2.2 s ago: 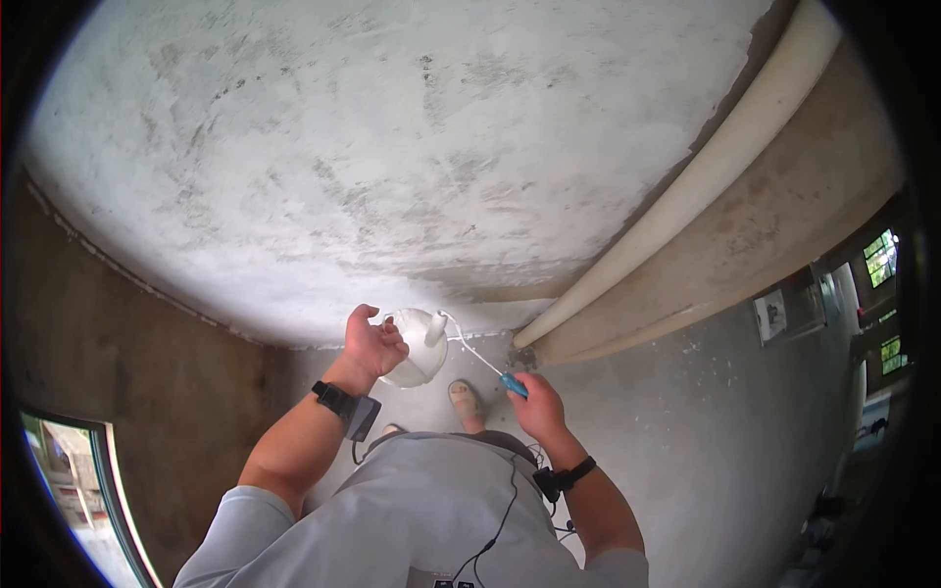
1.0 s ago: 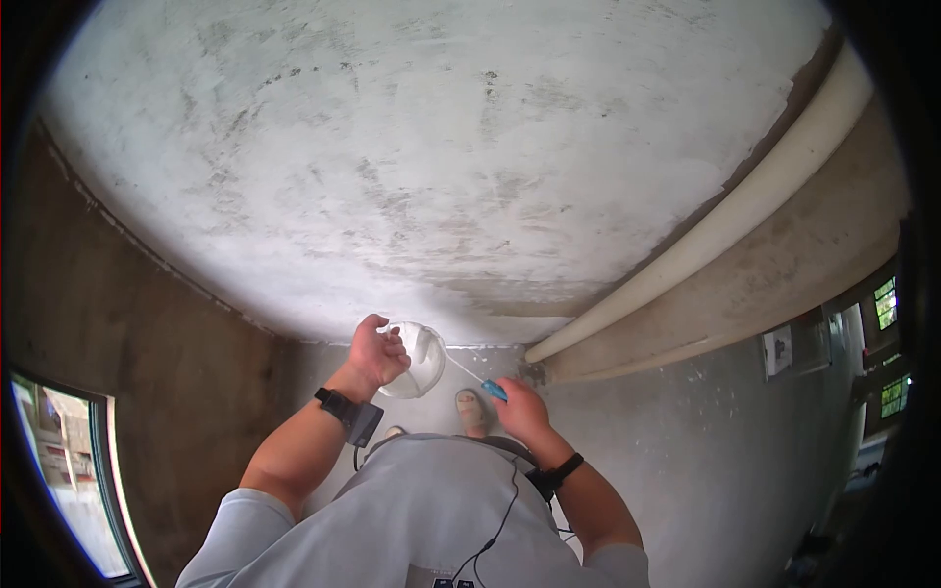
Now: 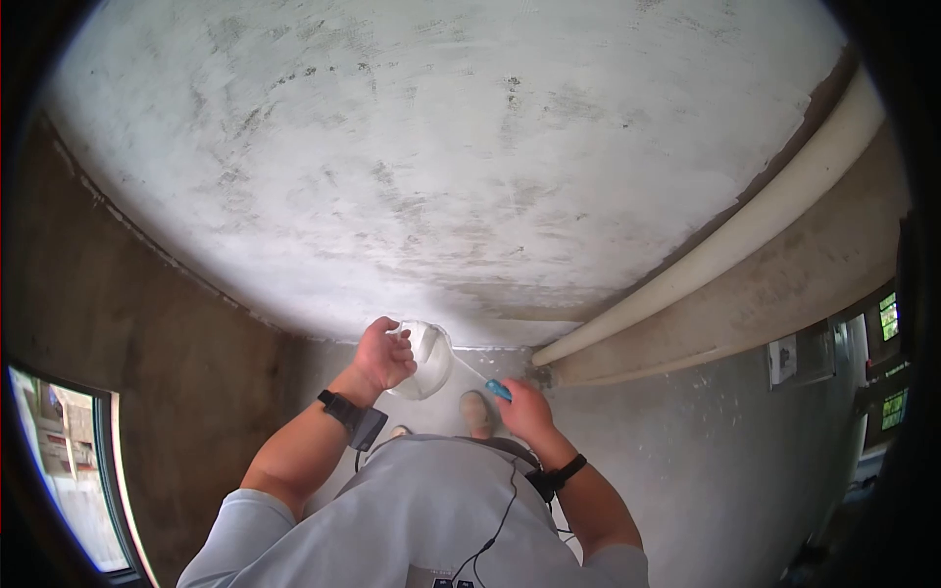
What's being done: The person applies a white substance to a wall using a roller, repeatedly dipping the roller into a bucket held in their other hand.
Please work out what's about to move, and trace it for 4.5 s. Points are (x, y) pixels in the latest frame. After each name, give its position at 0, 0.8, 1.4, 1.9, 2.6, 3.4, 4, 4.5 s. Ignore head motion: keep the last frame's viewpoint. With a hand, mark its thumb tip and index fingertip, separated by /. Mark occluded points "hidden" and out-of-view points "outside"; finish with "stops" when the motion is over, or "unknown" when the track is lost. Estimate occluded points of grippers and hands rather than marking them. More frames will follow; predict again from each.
white paint bucket: (418, 362) (422, 363) (403, 373) (355, 419) (297, 456) (249, 407) (259, 398) (250, 418)
small paint roller with blue handle: (460, 362) (476, 334) (534, 344) (584, 335) (594, 317) (488, 318) (546, 309) (603, 305)
left hand: (400, 324)/(409, 331) (403, 324)/(412, 331) (378, 346)/(382, 352) (328, 404)/(328, 412) (253, 448)/(264, 464) (228, 389)/(230, 399) (227, 390)/(233, 399) (219, 409)/(227, 419)
right hand: (504, 398)/(505, 387) (518, 384)/(521, 369) (549, 391)/(545, 395) (567, 369)/(567, 379) (563, 333)/(561, 344) (459, 351)/(461, 363) (509, 333)/(509, 346) (574, 319)/(563, 332)

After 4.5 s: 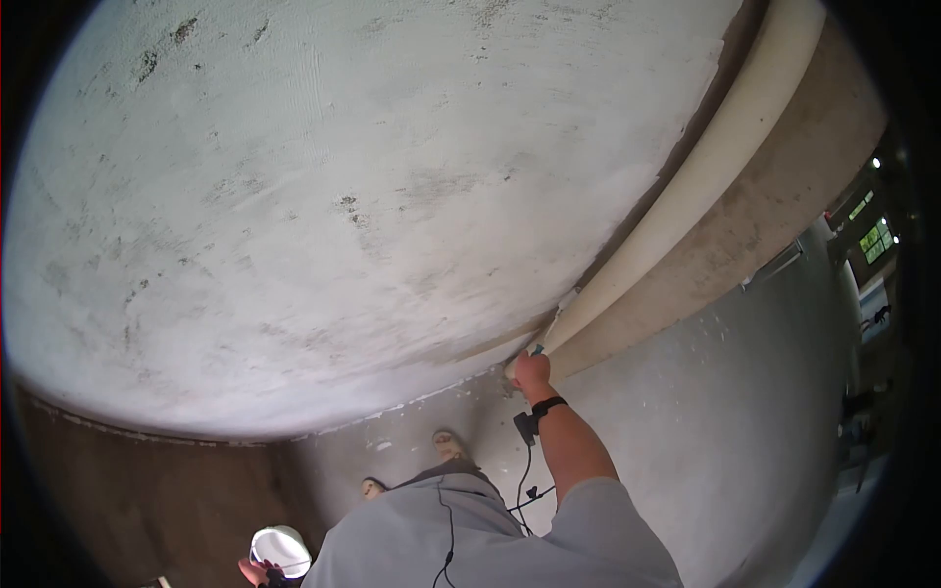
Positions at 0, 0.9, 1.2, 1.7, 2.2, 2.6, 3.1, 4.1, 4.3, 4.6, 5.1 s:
white paint bucket: (279, 553) (283, 534) (285, 525) (296, 543) (297, 542) (282, 534) (274, 533) (302, 543) (305, 528) (308, 510) (307, 509)
small paint roller with blue handle: (550, 325) (414, 395) (420, 391) (520, 341) (551, 320) (475, 367) (398, 405) (404, 398) (463, 381) (530, 352) (561, 333)
left hand: (250, 557)/(262, 562) (258, 530)/(261, 535) (261, 526)/(265, 531) (268, 541)/(275, 545) (268, 546)/(275, 554) (250, 530)/(262, 534) (250, 527)/(259, 533) (271, 542)/(281, 548) (271, 532)/(282, 538) (270, 515)/(281, 523) (267, 517)/(274, 527)
right hand: (527, 351)/(521, 366) (400, 446)/(407, 458) (403, 443)/(408, 451) (491, 382)/(492, 388) (520, 353)/(521, 362) (457, 413)/(462, 421) (404, 458)/(415, 457) (439, 432)/(449, 429) (488, 419)/(497, 419) (530, 396)/(534, 401) (545, 363)/(542, 374)

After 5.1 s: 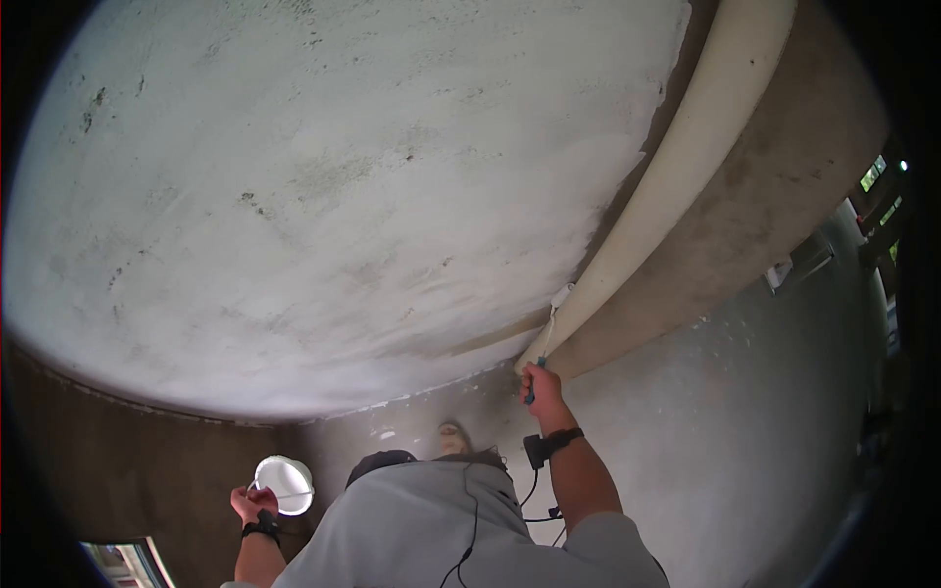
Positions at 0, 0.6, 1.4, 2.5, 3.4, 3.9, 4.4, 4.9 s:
white paint bucket: (284, 485) (265, 519) (263, 545) (296, 492) (276, 501) (261, 513) (266, 509) (272, 485)
small paint roller with blue handle: (550, 331) (446, 367) (349, 398) (553, 327) (483, 354) (445, 383) (468, 356) (549, 324)
left hand: (246, 488)/(250, 498) (236, 518)/(239, 529) (239, 542)/(244, 549) (257, 491)/(264, 502) (241, 493)/(247, 504) (235, 504)/(239, 513) (234, 505)/(241, 515) (235, 476)/(241, 488)
right hand: (531, 362)/(528, 374) (434, 413)/(435, 427) (357, 444)/(367, 457) (531, 370)/(531, 383) (469, 407)/(469, 422) (425, 427)/(426, 438) (439, 398)/(437, 413) (517, 359)/(511, 372)

